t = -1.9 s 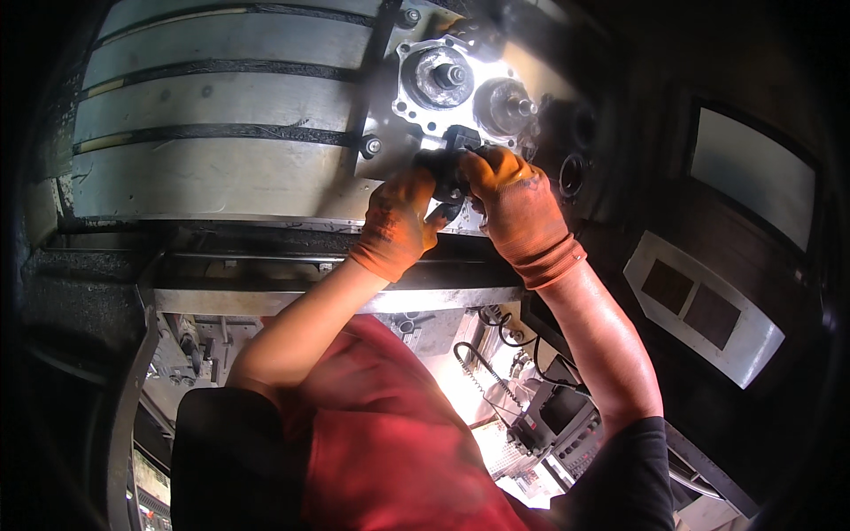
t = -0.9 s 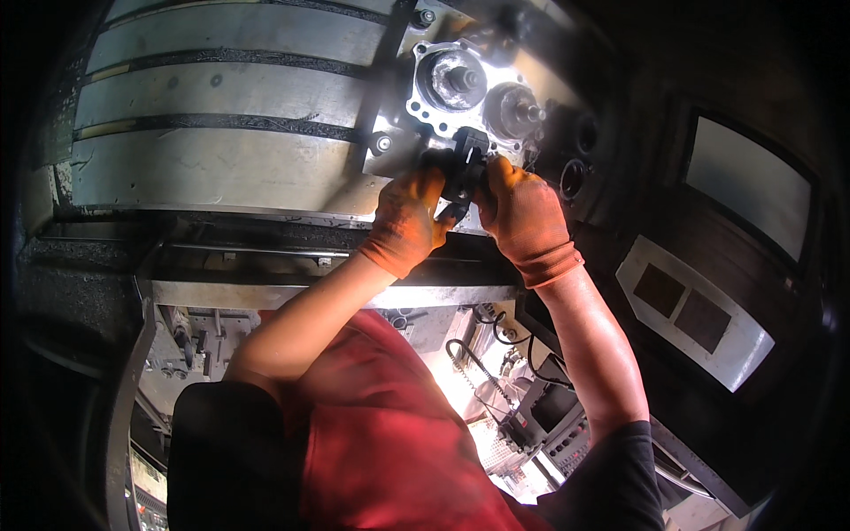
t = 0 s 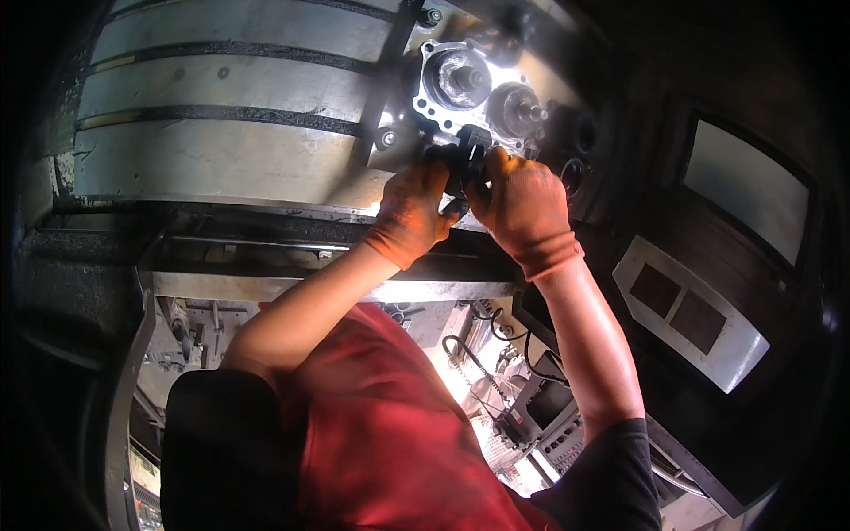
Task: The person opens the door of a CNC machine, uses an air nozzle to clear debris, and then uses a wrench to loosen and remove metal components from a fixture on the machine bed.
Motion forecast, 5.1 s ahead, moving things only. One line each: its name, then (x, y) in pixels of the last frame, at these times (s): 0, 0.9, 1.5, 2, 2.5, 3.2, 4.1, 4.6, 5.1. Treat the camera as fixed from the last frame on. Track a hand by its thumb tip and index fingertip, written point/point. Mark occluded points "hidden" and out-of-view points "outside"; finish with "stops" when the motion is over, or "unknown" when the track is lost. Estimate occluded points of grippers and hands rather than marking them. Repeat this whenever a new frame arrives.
left hand: (452, 214)/(443, 167) (456, 211)/(442, 165) (460, 213)/(453, 164) (469, 124)/(464, 75) (474, 102)/(476, 61) (450, 160)/(447, 140) (322, 269)/(308, 251) (342, 290)/(337, 267) (257, 365)/(247, 356)
right hand: (475, 175)/(498, 177) (483, 164)/(505, 177) (467, 179)/(493, 171) (518, 40)/(541, 46) (512, 41)/(531, 50) (471, 255)/(471, 259) (471, 338)/(465, 335) (466, 361)/(460, 359) (428, 359)/(427, 359)

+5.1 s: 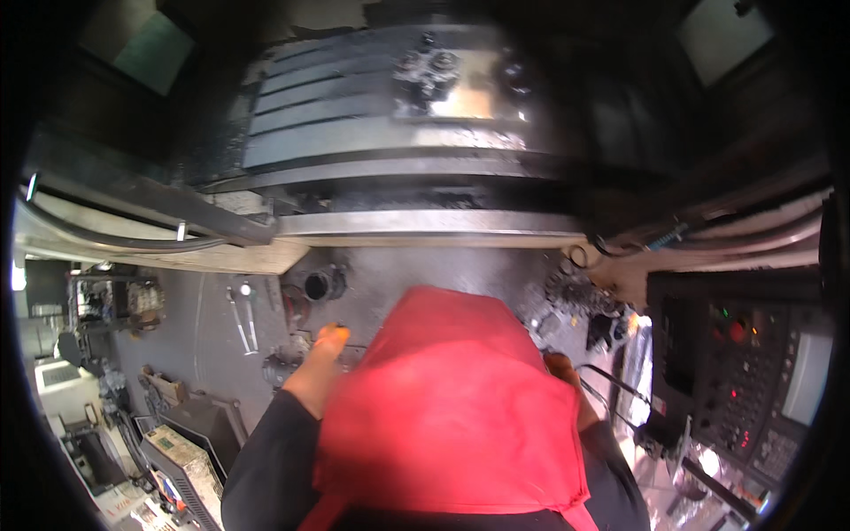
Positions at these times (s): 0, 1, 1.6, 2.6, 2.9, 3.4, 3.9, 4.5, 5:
steel combination wrench: hidden hidden (526, 280) (450, 105) (445, 121) (458, 81) (455, 23) (450, 46) (454, 24)
left hand: (340, 333)/(335, 331) (352, 369)/(348, 368) (394, 329)/(388, 326) (355, 248)/(359, 238) (343, 252)/(347, 241) (390, 77)/(381, 64) (401, 69)/(396, 57) (401, 71)/(395, 60) (401, 72)/(395, 66)
right hand: (535, 353)/(536, 358) (576, 272)/(571, 279) (514, 272)/(509, 280) (455, 108)/(457, 117) (448, 125)/(440, 141) (465, 88)/(467, 93) (455, 23)/(459, 20) (458, 43)/(465, 48) (457, 27)/(466, 31)

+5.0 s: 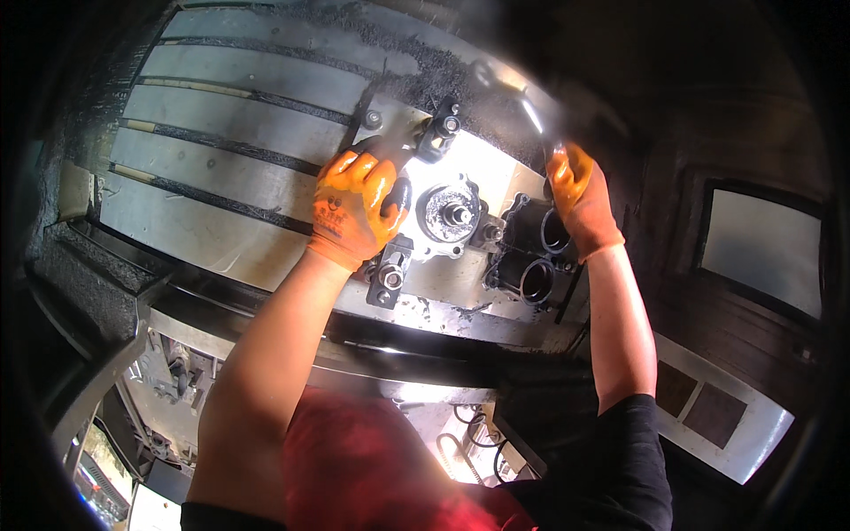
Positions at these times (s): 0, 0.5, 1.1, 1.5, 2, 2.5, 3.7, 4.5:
steel combination wrench: (545, 139) (538, 148) (513, 175) (510, 182) (534, 160) (534, 76) (489, 107) (541, 182)
left hand: (390, 200)/(385, 184) (391, 196)/(389, 170) (395, 190)/(400, 163) (401, 204)/(404, 170) (399, 193)/(405, 163) (405, 193)/(408, 166) (468, 79)/(474, 89) (344, 325)/(354, 300)
right hand: (547, 158)/(551, 164) (547, 178)/(551, 174) (525, 208)/(538, 206) (516, 216)/(526, 201) (539, 166)/(553, 141) (539, 46)/(539, 47) (467, 111)/(470, 96) (551, 182)/(547, 178)

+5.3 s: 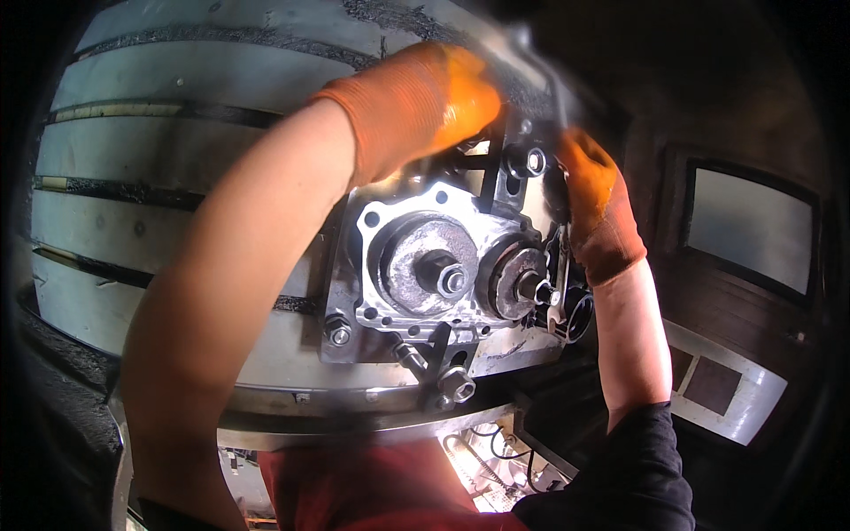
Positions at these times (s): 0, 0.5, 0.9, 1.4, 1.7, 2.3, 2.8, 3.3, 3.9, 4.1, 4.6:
black slotted strap clamp with nut: (513, 166) (508, 169) (500, 164) (527, 163) (509, 161) (517, 163) (504, 154) (504, 151) (499, 139) (516, 153) (554, 162)
steel combination wrench: (568, 153) (563, 196) (450, 200) stops
left hand: (472, 95)/(471, 85) (447, 134)/(470, 106) (455, 114)/(470, 107) (463, 121)/(485, 90) (444, 241)/(441, 170) (482, 180)/(487, 147) (470, 175)/(493, 142) (469, 172)/(476, 131) (457, 158)/(475, 128) (453, 159)/(471, 126) (517, 167)/(510, 135)
right hand: (561, 134)/(546, 136) (552, 173)/(548, 169) (566, 148)/(557, 138) (548, 155)/(558, 155) (518, 190)/(540, 114) (507, 195)/(526, 141) (487, 175)/(497, 168) (487, 165)/(500, 155) (478, 158)/(476, 127) (482, 162)/(483, 126) (509, 119)/(506, 93)

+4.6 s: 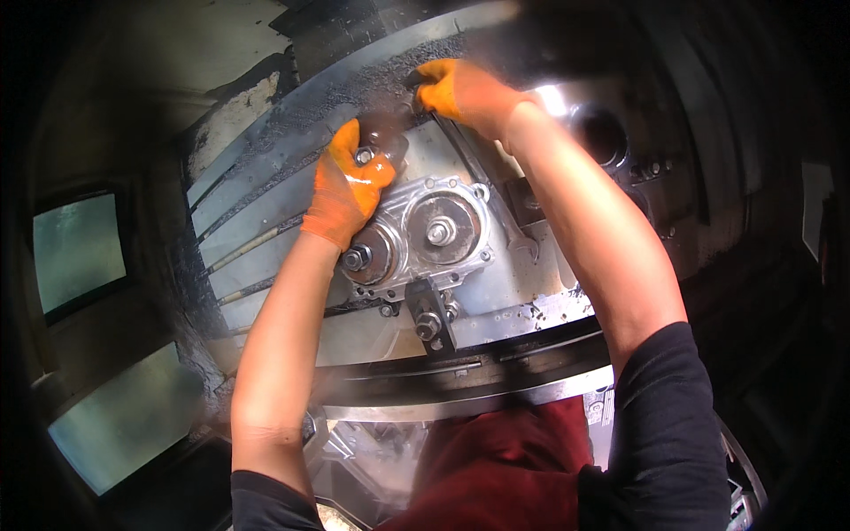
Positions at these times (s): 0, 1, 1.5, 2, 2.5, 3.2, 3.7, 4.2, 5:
left hand: (392, 153)/(386, 132) (389, 165)/(360, 123) (391, 165)/(362, 123) (393, 161)/(362, 123) (397, 156)/(372, 127) (394, 155)/(376, 128) (396, 151)/(378, 130) (365, 146)/(373, 131) (352, 159)/(354, 147)
right hand: (412, 102)/(406, 81) (382, 118)/(402, 120) (384, 113)/(397, 121) (391, 113)/(392, 109) (419, 124)/(409, 108) (413, 126)/(401, 104) (413, 133)/(401, 111) (404, 140)/(401, 110) (386, 106)/(382, 103)

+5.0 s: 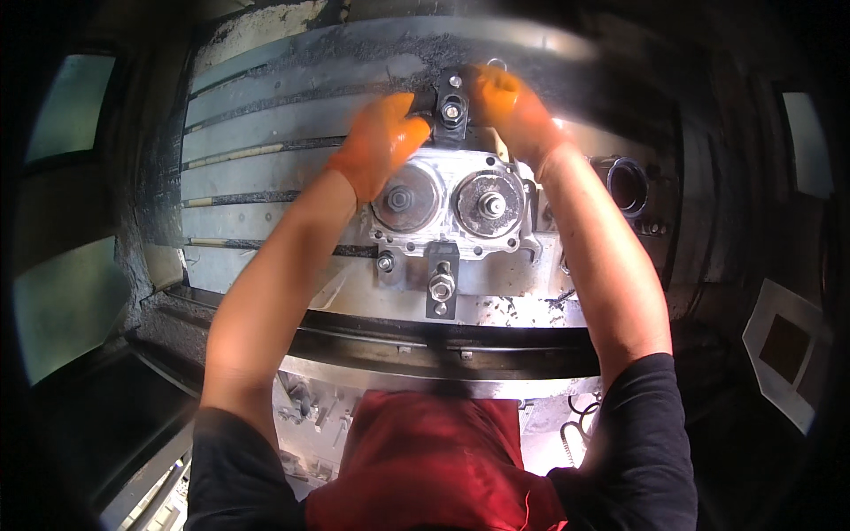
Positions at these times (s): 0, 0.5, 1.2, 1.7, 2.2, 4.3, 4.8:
black slotted strap clamp with nut: (452, 110) (455, 117) (474, 119) (474, 126) (472, 120) (458, 117) (458, 117)
steel combination wrench: (514, 162) (514, 162) hidden hidden hidden (525, 158) (551, 113)
left hand: (417, 107)/(413, 97) (430, 136)/(429, 118) (420, 202)/(391, 160) (432, 204)/(403, 175) (444, 212)/(415, 174) (417, 311)/(396, 276) (430, 301)/(398, 262)
right hand: (469, 78)/(461, 72) (454, 130)/(462, 109) (443, 104)/(456, 104) (458, 104)/(481, 109) (492, 115)/(505, 94) (501, 124)/(526, 117) (542, 100)/(548, 107)

